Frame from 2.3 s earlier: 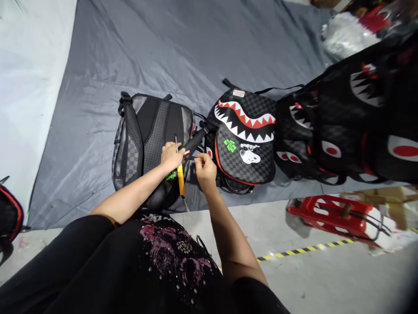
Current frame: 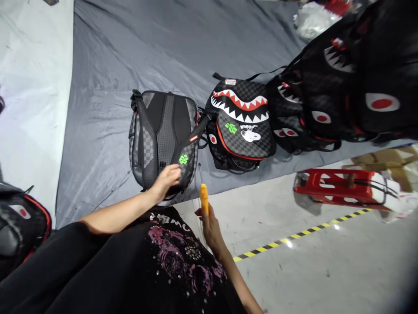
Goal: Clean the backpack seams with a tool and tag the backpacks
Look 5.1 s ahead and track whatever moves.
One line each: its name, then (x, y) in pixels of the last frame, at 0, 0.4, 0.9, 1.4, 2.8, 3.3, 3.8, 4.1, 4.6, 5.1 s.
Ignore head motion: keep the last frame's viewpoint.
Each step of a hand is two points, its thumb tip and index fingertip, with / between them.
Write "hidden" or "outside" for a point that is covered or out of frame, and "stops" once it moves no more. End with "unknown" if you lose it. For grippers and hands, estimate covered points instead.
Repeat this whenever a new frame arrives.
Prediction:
yellow air blow gun with metal nozzle: (204, 197) (196, 200) (189, 182) (189, 180) (192, 175) (196, 186) (198, 198) (179, 214) (184, 205) (182, 212)
left hand: (176, 170)/(177, 168) (136, 161)/(140, 163) (136, 161)/(140, 162) (137, 157)/(141, 161) (136, 155)/(146, 158) (136, 153)/(148, 153) (137, 153)/(148, 155) (142, 152)/(150, 158) (163, 185)/(165, 163) (165, 185)/(170, 164)
right hand: (200, 211)/(199, 201) (194, 207)/(193, 203) (188, 189)/(195, 183) (188, 189)/(194, 180) (189, 180)/(194, 174) (194, 192)/(197, 192) (197, 207)/(196, 206) (178, 222)/(180, 222) (177, 210)/(183, 213) (178, 215)/(181, 219)

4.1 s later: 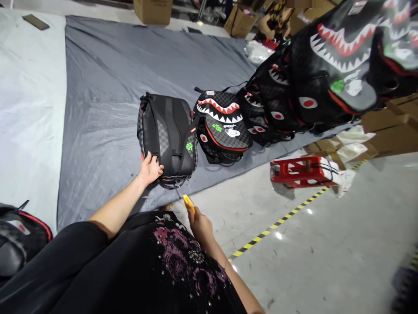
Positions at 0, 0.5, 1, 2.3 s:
yellow air blow gun with metal nozzle: (189, 204) (192, 195) stops
left hand: (150, 151)/(158, 155) (172, 178)/(172, 159) (172, 181)/(174, 160) (172, 181)/(178, 177)
right hand: (190, 211)/(190, 213) (188, 200)/(192, 204) (190, 202)/(191, 209) (192, 202)/(193, 207)

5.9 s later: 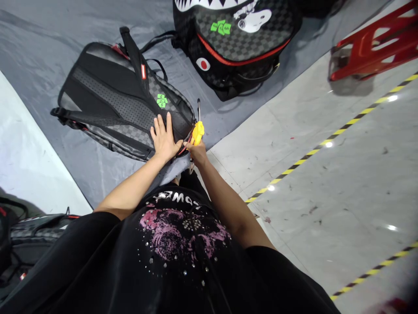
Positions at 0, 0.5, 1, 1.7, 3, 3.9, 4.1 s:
black checkered shark-mouth backpack: (124, 103) (124, 103) (123, 105) (90, 135) (130, 131) (136, 136) (137, 131)
yellow air blow gun with metal nozzle: (198, 133) (199, 133) (194, 130) outside (85, 44) (88, 52) (90, 57)
left hand: (184, 140)/(167, 115) (183, 137)/(173, 108) (182, 129)/(182, 115) outside (82, 108)/(87, 93) (83, 94)/(79, 113) (84, 93)/(85, 110)
right hand: (184, 142)/(190, 139) (184, 143)/(189, 141) (180, 133)/(185, 129) (58, 87)/(36, 29) (84, 94)/(75, 74) (88, 102)/(90, 90) (90, 99)/(72, 72)

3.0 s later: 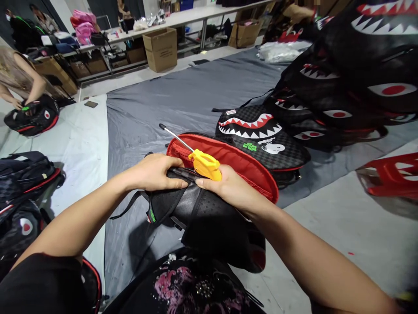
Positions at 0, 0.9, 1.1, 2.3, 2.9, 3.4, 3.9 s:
black checkered shark-mouth backpack: (209, 205) (210, 208) (210, 205) (208, 203) (209, 202) (217, 197) (216, 201)
yellow air blow gun with metal nozzle: (205, 164) (203, 165) (201, 165) (200, 164) (213, 160) (327, 197) (311, 226)
left hand: (187, 184)/(183, 173) (190, 178)/(175, 181) (189, 177)/(178, 180) (191, 176)/(182, 177) (192, 174)/(181, 175) (199, 186)/(196, 148) (202, 168)/(191, 144)
right hand: (195, 181)/(190, 169) (194, 184)/(191, 175) (192, 181)/(186, 166) (197, 179)/(186, 171) (205, 172)/(202, 170) (291, 195)/(276, 191) (292, 232)/(281, 228)

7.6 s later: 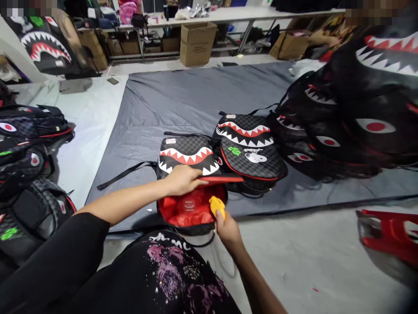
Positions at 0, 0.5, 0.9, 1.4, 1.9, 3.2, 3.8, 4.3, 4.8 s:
black checkered shark-mouth backpack: (191, 179) (177, 185) (174, 188) (167, 187) (172, 180) (173, 172) (175, 175) (176, 178) (181, 177)
yellow air blow gun with metal nozzle: (217, 207) (212, 202) (209, 199) (213, 222) (198, 199) (221, 199) (239, 207) (246, 226) (251, 242)
left hand: (209, 183)/(201, 183) (192, 176)/(183, 175) (182, 172)/(176, 177) (169, 161)/(166, 165) (175, 164)/(168, 169) (187, 230)/(195, 224) (182, 212)/(179, 215) (186, 220)/(182, 221) (190, 208)/(184, 214)

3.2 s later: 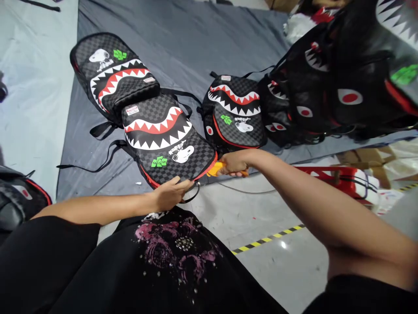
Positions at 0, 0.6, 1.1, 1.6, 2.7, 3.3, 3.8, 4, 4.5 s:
black checkered shark-mouth backpack: (167, 144) (167, 147) (169, 150) (177, 149) (189, 158) (184, 155) (192, 157) (198, 155) (199, 160)
yellow air blow gun with metal nozzle: (217, 168) (234, 175) (237, 190) (235, 200) (244, 163) (232, 156) (240, 148) (247, 140) (250, 145)
left hand: (185, 199)/(191, 193) (177, 183)/(173, 186) (181, 190)/(176, 191) (187, 180)/(181, 185) (158, 141)/(164, 145) (155, 139)/(156, 142) (169, 152)/(172, 156) (186, 159)/(187, 160) (186, 168)/(189, 163)
right hand: (218, 174)/(222, 178) (233, 182)/(238, 185) (235, 196)/(239, 197) (231, 204)/(226, 201) (228, 169)/(221, 156) (212, 163)/(216, 146) (221, 156)/(220, 141) (227, 148)/(227, 137) (228, 150)/(226, 142)

